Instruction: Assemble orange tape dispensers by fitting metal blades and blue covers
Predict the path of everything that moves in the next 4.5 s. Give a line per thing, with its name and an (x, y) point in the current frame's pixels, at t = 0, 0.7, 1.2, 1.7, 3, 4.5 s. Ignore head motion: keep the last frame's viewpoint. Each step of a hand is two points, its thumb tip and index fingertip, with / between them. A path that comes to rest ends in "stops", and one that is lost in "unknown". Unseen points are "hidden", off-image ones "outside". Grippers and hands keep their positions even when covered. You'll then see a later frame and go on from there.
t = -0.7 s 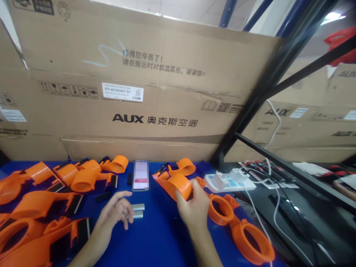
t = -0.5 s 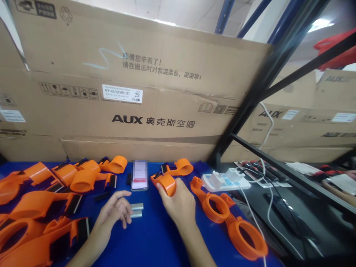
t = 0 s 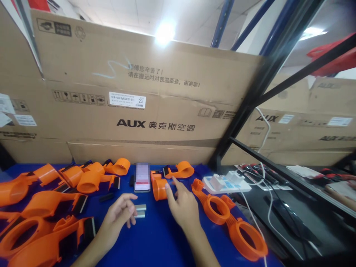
orange tape dispenser: (212, 204) (208, 202) (202, 198) (144, 214) (121, 220) (125, 223)
serrated metal blade: hidden hidden hidden hidden (139, 212) (150, 190)
left hand: (133, 203)/(136, 196) (136, 206)/(141, 204) (137, 206)/(141, 206) (130, 210)/(138, 194) (124, 192)/(128, 205) (130, 197)/(131, 199)
right hand: (171, 185)/(173, 177) (214, 212)/(216, 207) (205, 205)/(208, 204) (157, 232)/(158, 230) (146, 205)/(144, 209) (152, 190)/(151, 188)

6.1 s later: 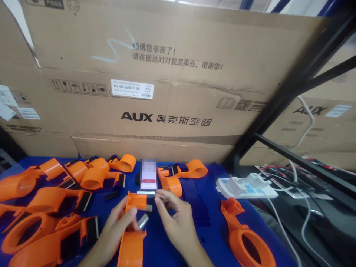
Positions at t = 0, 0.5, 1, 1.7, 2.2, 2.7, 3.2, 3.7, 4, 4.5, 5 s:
orange tape dispenser: (132, 236) (130, 237) (127, 239) (129, 240) (112, 237) (116, 260) (120, 247) (132, 239) (135, 240) (127, 241) (129, 243)
serrated metal blade: (146, 193) (137, 192) (134, 191) (136, 191) (124, 184) (141, 223) (135, 201) (132, 191) (134, 194) (132, 194) (134, 196)
black roller: (111, 196) (111, 196) (111, 196) (111, 196) (111, 196) (111, 196) (124, 197) (142, 198) (138, 200) (131, 200) (133, 202)
left hand: (139, 204)/(137, 212) (137, 202)/(139, 209) (134, 200)/(132, 216) (136, 200)/(138, 205) (119, 194)/(118, 217) (123, 241)/(139, 221) (127, 218)/(133, 219) (136, 203)/(137, 197) (139, 206)/(141, 201) (134, 200)/(131, 220) (137, 202)/(134, 218)
right hand: (156, 198)/(154, 190) (152, 207)/(145, 195) (187, 243)/(186, 226) (169, 221)/(165, 216) (141, 232)/(135, 211) (119, 209)/(115, 201) (126, 199)/(128, 200) (142, 200)/(141, 191) (141, 205)/(137, 195) (163, 225)/(158, 220) (168, 217)/(162, 212)

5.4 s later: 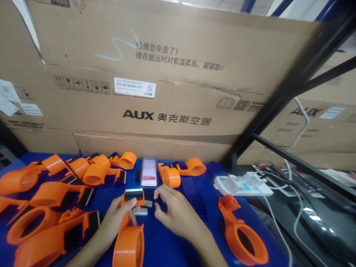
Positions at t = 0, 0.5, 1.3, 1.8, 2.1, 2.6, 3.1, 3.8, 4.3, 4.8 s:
small blue side cap: hidden hidden hidden hidden (148, 194) (147, 197) (145, 193) (143, 198) (143, 201) (137, 200)
left hand: (137, 196)/(138, 206) (132, 191)/(140, 200) (136, 195)/(140, 204) (136, 195)/(140, 204) (135, 193)/(140, 205) (137, 194)/(141, 203) (136, 193)/(140, 206) (136, 198)/(135, 208) (136, 201)/(136, 208) (135, 202)/(137, 199)
right hand: (161, 204)/(156, 200) (164, 208)/(162, 197) (161, 207)/(158, 200) (155, 199)/(156, 201) (153, 192)/(149, 194) (152, 195)/(142, 186) (147, 199)/(147, 176) (147, 208)/(143, 182) (146, 211)/(142, 187) (141, 209)/(140, 181)

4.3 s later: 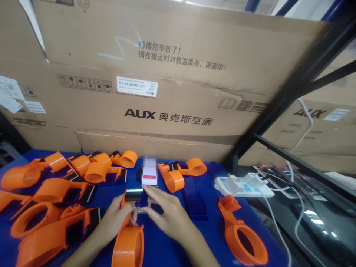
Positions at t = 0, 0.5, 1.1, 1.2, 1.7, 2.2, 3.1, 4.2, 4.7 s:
orange tape dispenser: (128, 236) (131, 234) (130, 237) (129, 237) (126, 251) (132, 238) (139, 231) (147, 231) (149, 230)
black roller: (133, 196) (128, 195) (129, 196) (128, 196) (133, 211) (126, 197) hidden hidden hidden
small blue side cap: (144, 199) (137, 198) (136, 199) (136, 198) (141, 216) (134, 200) (128, 198) (133, 204) (133, 204)
translucent blue cover: hidden hidden hidden hidden hidden hidden (201, 189) (154, 213) (159, 212)
left hand: (136, 199)/(137, 206) (135, 200)/(137, 197) (138, 200)/(136, 208) (138, 201)/(136, 206) (136, 230)/(143, 212) (134, 208)/(142, 198) (132, 201)/(142, 188) (140, 208)/(139, 186) (140, 207)/(139, 186)
right hand: (146, 209)/(142, 185) (141, 207)/(141, 180) (143, 206)/(137, 180) (141, 208)/(137, 180) (137, 222)/(137, 192) (161, 192)/(157, 190) (208, 185)/(210, 191) (148, 216)/(150, 197) (154, 214)/(156, 195)

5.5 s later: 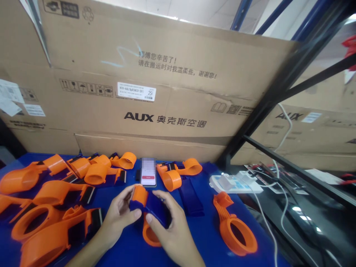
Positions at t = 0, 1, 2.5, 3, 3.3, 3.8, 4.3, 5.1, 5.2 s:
orange tape dispenser: (149, 221) (147, 206) hidden (110, 204) stops
orange tape dispenser: (234, 228) (234, 228) (237, 227) (235, 225) (218, 219) (149, 211) (141, 215) (143, 234) (143, 234)
orange tape dispenser: (102, 174) (102, 174) (102, 174) (110, 172) (104, 176) stops
serrated metal blade: (147, 202) (147, 202) (147, 202) (147, 202) (147, 202) (146, 200) (145, 199) (164, 193) (164, 192)
translucent blue cover: (157, 208) (151, 216) hidden hidden hidden hidden hidden hidden hidden
left hand: (141, 207)/(140, 183) (145, 210)/(141, 198) unknown
right hand: (151, 212)/(154, 192) (148, 225)/(147, 203) (233, 228)/(238, 220) (233, 236)/(236, 234) (231, 244)/(234, 240) (172, 210)/(162, 201) (150, 203)/(148, 206) (168, 192)/(164, 195) (169, 191)/(164, 194)

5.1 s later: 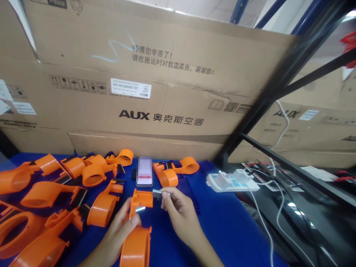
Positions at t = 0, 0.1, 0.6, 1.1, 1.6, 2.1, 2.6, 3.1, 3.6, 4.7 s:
orange tape dispenser: (136, 236) (136, 236) (136, 237) (132, 237) (134, 237) (123, 230) (125, 236) (134, 236) hidden (130, 254)
serrated metal blade: (159, 193) (158, 193) (157, 194) (154, 196) (137, 194) (128, 186) (132, 188) (132, 190) hidden (135, 203)
black roller: (134, 174) (134, 174) (134, 174) (134, 174) (134, 174) (137, 178) (139, 182) (143, 188) (138, 200) (134, 210)
left hand: (137, 210)/(140, 196) (137, 210)/(141, 195) (137, 210)/(141, 198) (135, 207)/(139, 202) (132, 208)/(132, 196) (122, 197)/(122, 220) (126, 202)/(129, 220) (133, 202)/(136, 199) unknown
right hand: (163, 192)/(160, 195) (164, 191)/(159, 194) (162, 195)/(158, 200) (159, 195)/(153, 199) (139, 204)/(144, 175) (132, 163)/(130, 165) (130, 177)/(133, 173) (151, 189)/(145, 184) (151, 205)/(142, 193) (145, 219)/(139, 200)

